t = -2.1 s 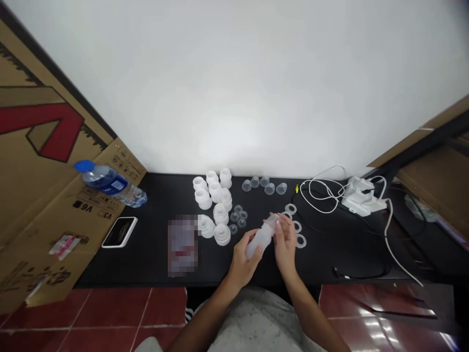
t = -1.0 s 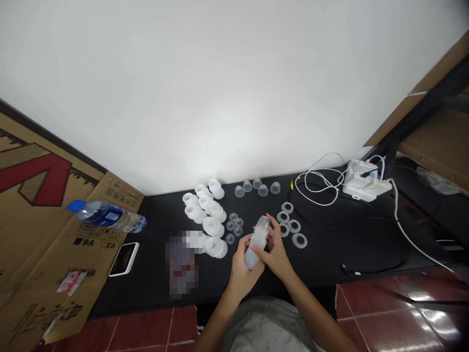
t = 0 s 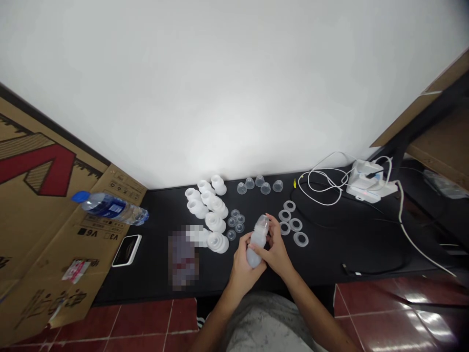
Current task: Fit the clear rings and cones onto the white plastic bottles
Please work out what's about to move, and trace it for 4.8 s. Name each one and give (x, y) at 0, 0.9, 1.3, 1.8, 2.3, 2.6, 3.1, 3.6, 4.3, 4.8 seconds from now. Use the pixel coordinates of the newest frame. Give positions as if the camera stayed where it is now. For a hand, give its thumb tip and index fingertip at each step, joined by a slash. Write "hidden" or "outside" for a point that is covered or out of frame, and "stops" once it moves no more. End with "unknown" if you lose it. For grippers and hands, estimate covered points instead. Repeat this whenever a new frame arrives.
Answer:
white plastic bottle with clear cap: (257, 242) (257, 244) (258, 245) (263, 247) (258, 255) (258, 245) (264, 244) (265, 245) (265, 243) (238, 251)
left hand: (262, 258)/(255, 235) (261, 259)/(253, 237) (261, 259)/(254, 238) (266, 259)/(258, 240) (265, 269)/(254, 260) (267, 258)/(257, 249) (267, 257)/(258, 239) (270, 260)/(260, 244) (233, 262)/(217, 253) (219, 244)/(203, 240)
right hand: (251, 244)/(265, 216) (250, 247)/(265, 220) (250, 249)/(267, 222) (267, 242)/(268, 223) (269, 254)/(253, 241) (265, 240)/(254, 231) (268, 239)/(261, 233) (271, 240)/(261, 231) (268, 247)/(270, 230) (238, 262)/(235, 247)

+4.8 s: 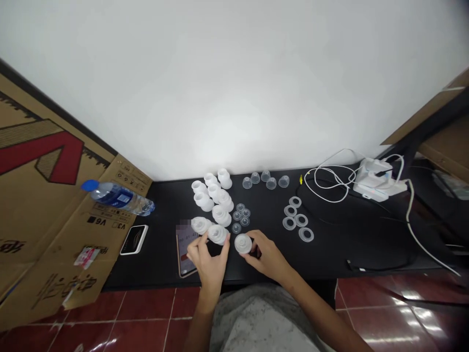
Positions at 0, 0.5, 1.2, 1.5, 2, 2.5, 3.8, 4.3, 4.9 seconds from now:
clear silicone nipple cone: (245, 221) (245, 221) (266, 230) (277, 237) (274, 237) (271, 241) (276, 235) stops
clear plastic ring: (289, 223) (289, 223) (289, 223) (289, 224) (287, 229) (280, 236) (276, 234) stops
left hand: (225, 237)/(210, 232) (221, 257)/(210, 256) (263, 272)/(268, 276) (273, 257)/(274, 239) (274, 241)/(275, 236) (272, 244)/(273, 237) (275, 243)/(273, 229) stops
right hand: (244, 254)/(242, 240) (253, 262)/(246, 237) (270, 230)/(265, 231) (289, 234)/(284, 229) (290, 235)/(287, 234) (284, 244)/(281, 243) (284, 240)/(281, 241) stops

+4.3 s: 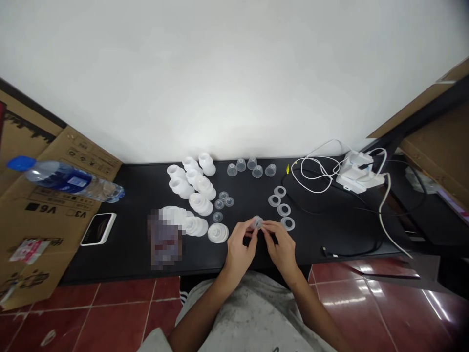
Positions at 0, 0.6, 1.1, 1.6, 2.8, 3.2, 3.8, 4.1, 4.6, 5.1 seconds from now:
clear silicone nipple cone: (257, 224) (257, 226) (256, 226) (258, 226) (262, 228) (263, 232) (259, 233) (260, 233) (267, 238) (268, 237)
clear plastic ring: (258, 223) (257, 225) (256, 225) (259, 226) (262, 228) (263, 232) (258, 233) (260, 234) (266, 240) (267, 241)
left hand: (255, 230)/(257, 220) (257, 232)/(258, 221) (257, 231)/(254, 223) (257, 232)/(256, 223) (261, 235)/(262, 230) (267, 239)/(265, 223) (269, 240)/(261, 223) (270, 243)/(263, 223) (264, 237)/(264, 235) (264, 238)/(264, 238)
right hand: (267, 230)/(261, 228) (267, 229)/(264, 229) (267, 230)/(264, 231) (268, 227)/(267, 228) (269, 225)/(267, 222) (269, 224)/(269, 237) (265, 224)/(258, 232) (265, 224)/(260, 234) (270, 222)/(267, 236) (274, 222)/(270, 229)

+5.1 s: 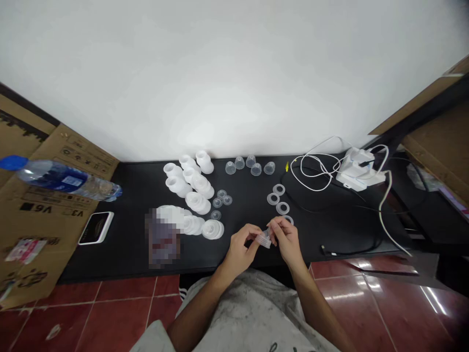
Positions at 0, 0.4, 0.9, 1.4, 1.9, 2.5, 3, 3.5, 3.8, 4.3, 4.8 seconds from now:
clear plastic ring: (265, 240) (266, 241) (266, 239) (268, 243) (267, 244) (267, 245) (265, 243) (265, 245) (266, 245) (263, 239) (259, 231)
left hand: (262, 237)/(262, 237) (263, 237)/(263, 238) (262, 237)/(263, 235) (263, 244)/(269, 240) (264, 246)/(267, 241) (261, 244)/(265, 243) (262, 240)/(262, 241) (261, 243)/(262, 243) (262, 243)/(263, 243) (259, 237)/(261, 233) (264, 238)/(260, 225)
right hand: (272, 220)/(268, 228) (279, 217)/(274, 226) (277, 219)/(268, 224) (266, 226)/(271, 238) (266, 227)/(270, 237) (266, 227)/(266, 236) (267, 228)/(264, 235) (267, 225)/(262, 234) (265, 229)/(265, 239) (267, 227)/(267, 236) (263, 219)/(267, 229)

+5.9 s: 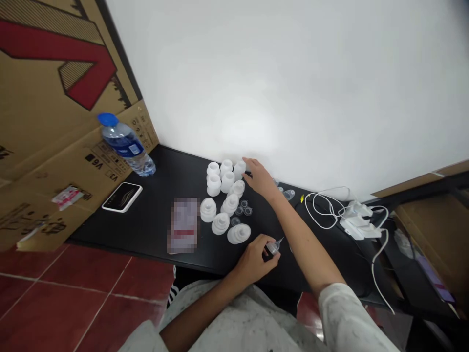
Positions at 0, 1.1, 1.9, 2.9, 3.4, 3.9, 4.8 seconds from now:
white plastic bottle: (240, 169) (284, 269) (280, 256) (287, 257) (289, 255) (287, 257) (292, 250)
left hand: (277, 256)/(278, 245) (274, 244)/(272, 235) (275, 244)/(263, 242) (277, 247)/(265, 242) (274, 243)/(271, 240) (274, 239)/(265, 242) (278, 250)/(267, 235)
right hand: (244, 175)/(241, 161) (285, 258)/(280, 244) (280, 258)/(279, 243) (294, 261)/(297, 250) (293, 261)/(296, 251) (292, 263)/(295, 259) (309, 254)/(301, 242)

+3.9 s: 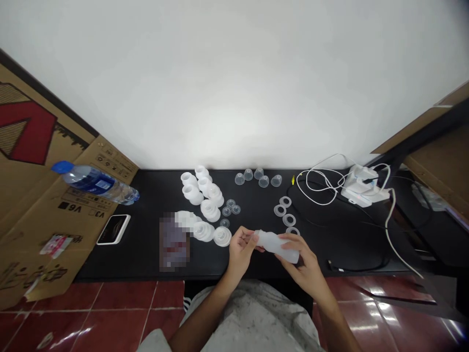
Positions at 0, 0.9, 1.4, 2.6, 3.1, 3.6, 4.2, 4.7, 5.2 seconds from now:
clear silicone nipple cone: (254, 237) (257, 237) (254, 235) (252, 224) (272, 235) (276, 237) (281, 214) (273, 193) (273, 195)
clear plastic ring: (259, 238) (262, 238) (259, 237) (258, 228) (271, 237) (274, 239) (278, 215) (271, 194) (272, 197)
white plastic bottle: (280, 246) (284, 238) (280, 244) (273, 246) (266, 246) (263, 247) (270, 221) (267, 200) (265, 202)
left hand: (257, 233)/(253, 237) (264, 243)/(255, 229) (259, 234)/(259, 230) (262, 232)/(258, 218) (276, 248)/(267, 222) (275, 253)/(264, 230) (278, 224)/(272, 209) (271, 205)/(267, 188) (268, 207)/(266, 191)
right hand: (281, 253)/(282, 248) (296, 240)/(290, 227) (283, 255)/(285, 242) (266, 253)/(277, 238) (270, 243)/(272, 231) (272, 244)/(273, 240) (273, 218)/(276, 212) (265, 200)/(266, 190) (265, 203)/(270, 195)

